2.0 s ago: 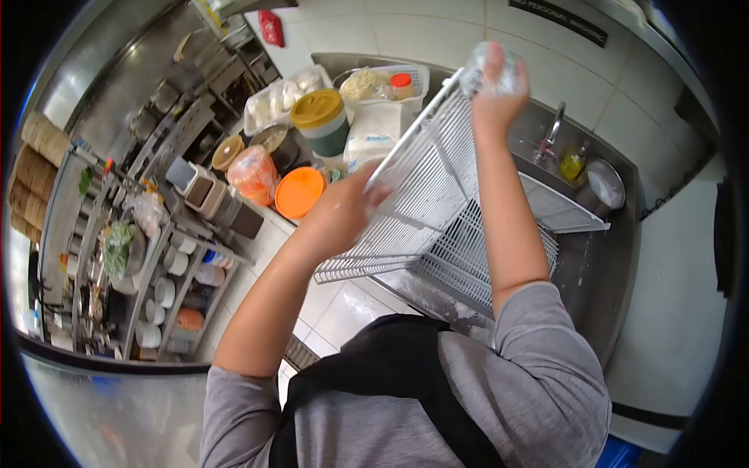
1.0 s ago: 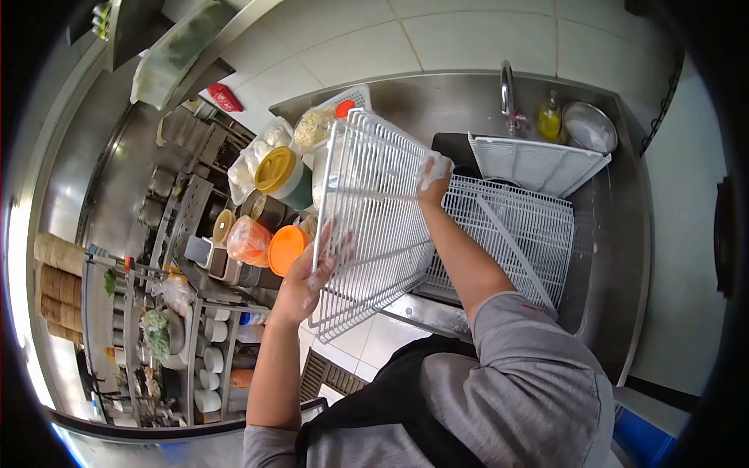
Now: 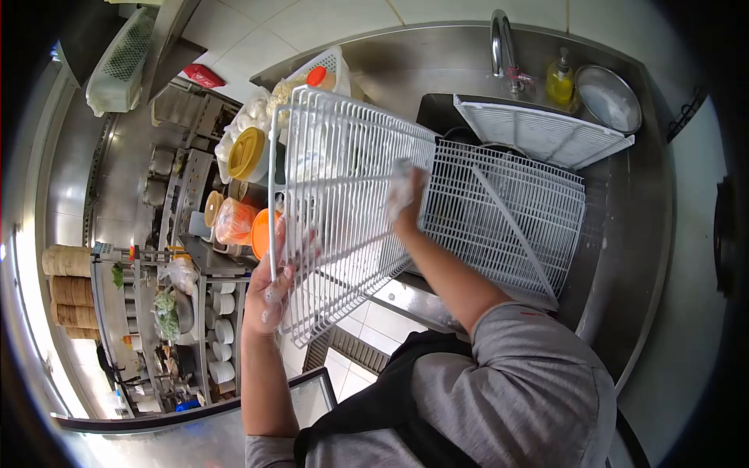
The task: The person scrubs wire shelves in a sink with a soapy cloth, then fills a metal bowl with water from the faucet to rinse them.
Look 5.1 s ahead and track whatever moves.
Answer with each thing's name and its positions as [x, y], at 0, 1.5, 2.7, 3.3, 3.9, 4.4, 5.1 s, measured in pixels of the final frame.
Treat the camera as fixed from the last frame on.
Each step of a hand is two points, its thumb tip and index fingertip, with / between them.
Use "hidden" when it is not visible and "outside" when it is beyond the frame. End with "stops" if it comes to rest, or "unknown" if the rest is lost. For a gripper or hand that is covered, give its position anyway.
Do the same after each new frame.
white wire shelf: [355, 205] [336, 207] [349, 194] [280, 239] [333, 262] [410, 287] [422, 274]
soapy gray cloth: [403, 185] [307, 163] [347, 275] [382, 272] [459, 303] [482, 335] [419, 295]
left hand: [292, 269]/[283, 223] [261, 235]/[296, 214] [295, 231]/[293, 205] [158, 308]/[162, 285] [262, 320]/[263, 303] [347, 314]/[341, 303] [354, 303]/[346, 292]
right hand: [389, 178]/[392, 171] [305, 198]/[306, 185] [357, 294]/[343, 278] [386, 280]/[375, 273] [463, 312]/[450, 304] [474, 345]/[473, 332] [419, 296]/[421, 288]

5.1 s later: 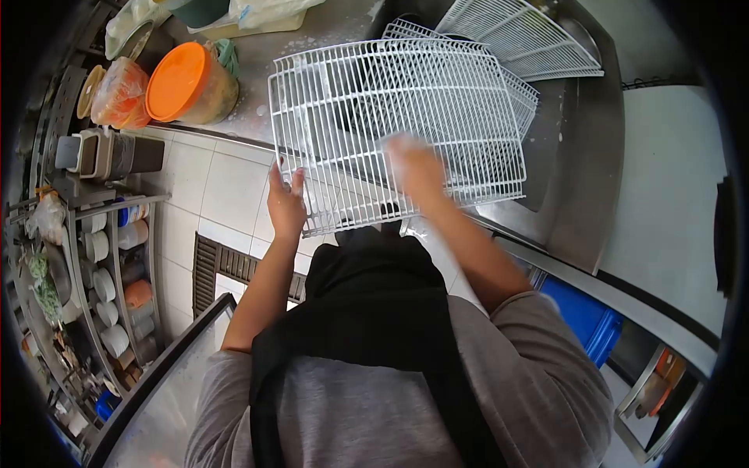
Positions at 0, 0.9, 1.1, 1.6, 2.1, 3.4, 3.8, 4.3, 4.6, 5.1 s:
white wire shelf: [398, 129] [398, 124] [392, 121] [389, 125] [400, 129] [401, 133] [396, 134] [376, 135] [370, 133] [364, 143]
soapy gray cloth: [398, 152] [381, 109] [366, 103] [468, 58] [485, 71] [500, 166] [431, 205] [334, 172] [328, 195] [279, 204]
left hand: [299, 171]/[281, 162] [296, 171]/[271, 161] [295, 171]/[269, 160] [296, 172]/[274, 169] [295, 173]/[273, 167] [295, 174]/[272, 167] [295, 174]/[273, 165] [295, 174]/[273, 167] [285, 174]/[278, 165] [274, 183]/[284, 168]
right hand: [400, 152]/[398, 146] [378, 120]/[376, 116] [359, 103]/[356, 104] [446, 62]/[439, 54] [479, 75]/[473, 69] [497, 164]/[490, 154] [429, 192]/[423, 178] [326, 170]/[324, 159] [330, 186]/[314, 181] [288, 222]/[274, 205]

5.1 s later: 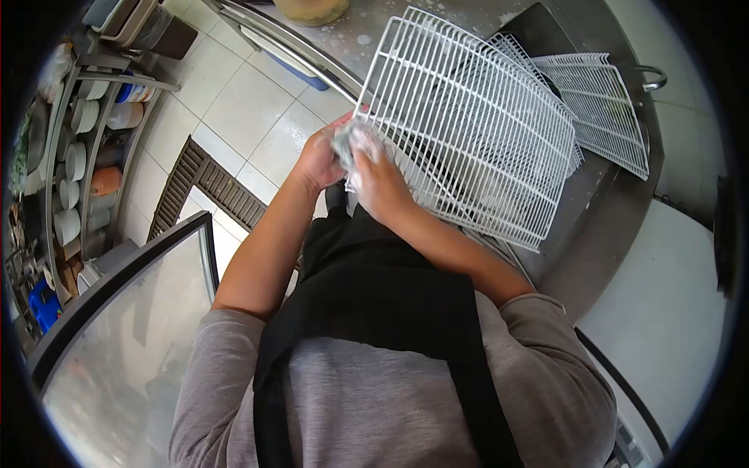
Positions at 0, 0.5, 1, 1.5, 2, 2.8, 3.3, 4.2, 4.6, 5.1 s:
white wire shelf: [462, 129] [477, 131] [487, 137] [486, 131] [477, 124] [488, 137] [481, 147] [603, 183] [651, 231] [644, 228]
soapy gray cloth: [352, 143] [530, 246] [498, 213] [496, 141] [568, 122] [565, 176] [556, 208] [642, 238] [696, 184] [684, 154]
left hand: [350, 118]/[364, 108] [366, 109]/[376, 108] [398, 131]/[381, 115] [392, 134]/[368, 109] [388, 138]/[358, 110] [352, 155]/[381, 133] [332, 180]/[373, 163] [627, 57]/[592, 58] [669, 142]/[648, 111] [671, 148]/[655, 121]
right hand: [351, 165]/[347, 141] [500, 245]/[512, 232] [490, 206]/[496, 201] [494, 147]/[493, 141] [564, 118]/[568, 114] [567, 170]/[572, 166] [560, 192]/[549, 197] [649, 234]/[650, 228] [694, 191]/[706, 194] [677, 144]/[691, 149]

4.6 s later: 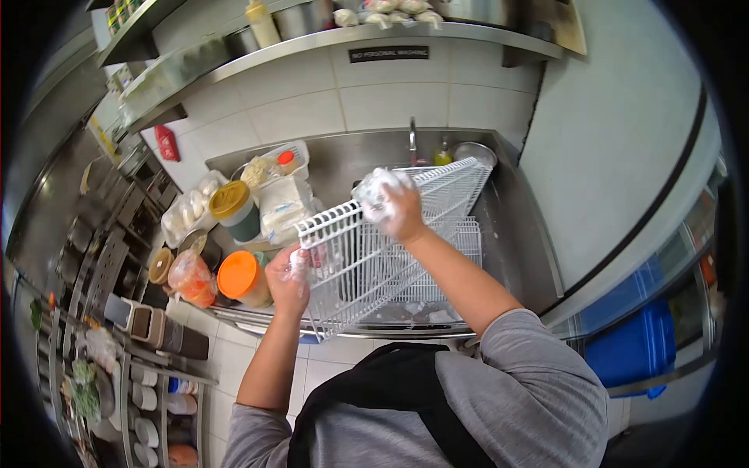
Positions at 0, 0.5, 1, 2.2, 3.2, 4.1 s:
white wire shelf: [384, 243] [380, 248] [391, 227] [440, 188] [423, 239] [384, 256]
soapy gray cloth: [377, 192] [376, 189] [471, 151] [454, 102] [352, 130] [474, 178]
left hand: [303, 250]/[309, 244] [309, 247]/[313, 240] [274, 266]/[275, 256] [381, 183]/[376, 186] [339, 197]/[339, 198] [293, 262]/[303, 262]
right hand: [386, 191]/[385, 180] [369, 195]/[372, 183] [468, 140]/[465, 137] [440, 102]/[447, 96] [346, 136]/[326, 127] [469, 177]/[470, 173]

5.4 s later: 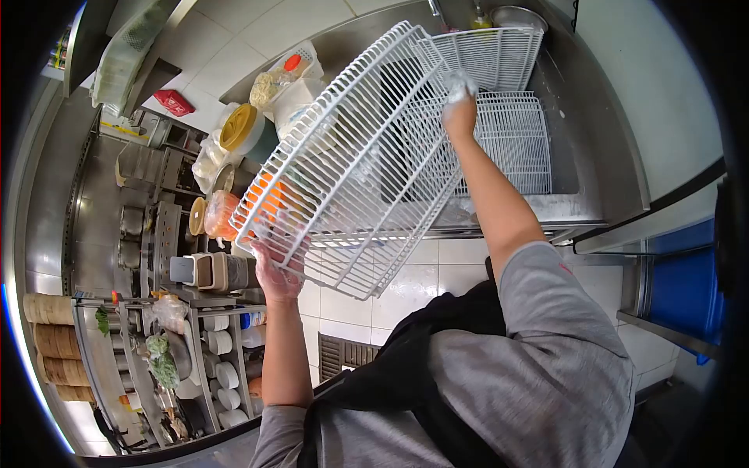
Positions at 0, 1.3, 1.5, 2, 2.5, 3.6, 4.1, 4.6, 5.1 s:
white wire shelf: [357, 164] [346, 181] [349, 179] [344, 185] [343, 183] [400, 160] [436, 103] [492, 51] [472, 47]
soapy gray cloth: [460, 94] [409, 240] [335, 290] [403, 161] [390, 226] [513, 127] [531, 103] [495, 84] [483, 85]
left hand: [251, 243]/[266, 216] [245, 248]/[260, 219] [247, 249]/[265, 219] [250, 253]/[268, 224] [248, 253]/[263, 224] [262, 255]/[281, 232] [351, 89]/[343, 85] [459, 13]/outside [509, 0]/outside
right hand: [441, 98]/[435, 96] [409, 232]/[409, 217] [348, 295]/[337, 286] [389, 186]/[381, 180] [389, 236]/[383, 226] [509, 105]/[495, 112] [517, 100]/[519, 93] [497, 67]/[491, 69] [483, 74]/[478, 76]

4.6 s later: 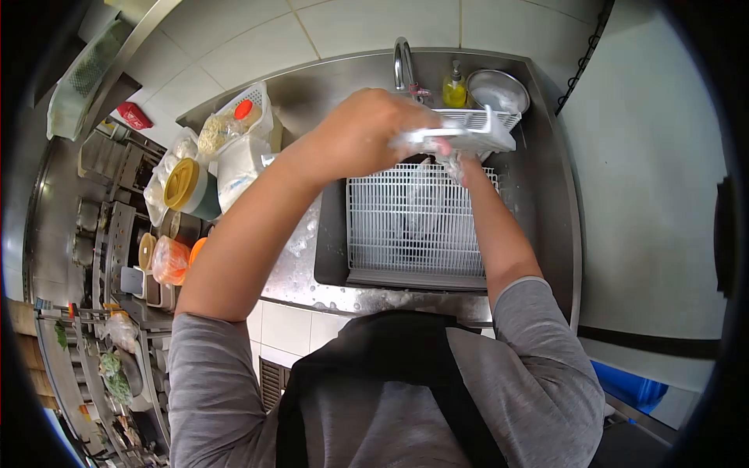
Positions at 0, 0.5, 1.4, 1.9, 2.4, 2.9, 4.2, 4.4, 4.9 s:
white wire shelf: [456, 138] [436, 123] [465, 111] [449, 113] [445, 128] [434, 130] stops
soapy gray cloth: [453, 164] [441, 159] [468, 174] [467, 171] [467, 176] [448, 174] [443, 216] [507, 105] [506, 102]
white wire shelf: [419, 219] [419, 219] [419, 219] [419, 219] [419, 219] [420, 217] [418, 235] [417, 252] [418, 269]
left hand: [411, 149]/[441, 132] [491, 109]/[507, 102] [476, 67]/[467, 65] [447, 87]/[442, 76] [434, 127]/[450, 114] [379, 228]/[379, 221] [396, 218]/[400, 207] [390, 238]/[395, 234] [387, 255]/[390, 249]
right hand: [459, 146]/[453, 146] [444, 146]/[438, 147] [460, 175]/[463, 169] [463, 170]/[466, 174] [461, 176]/[470, 178] [443, 175]/[450, 177] [441, 214]/[444, 203] [496, 117]/[498, 101] [506, 112]/[510, 105]

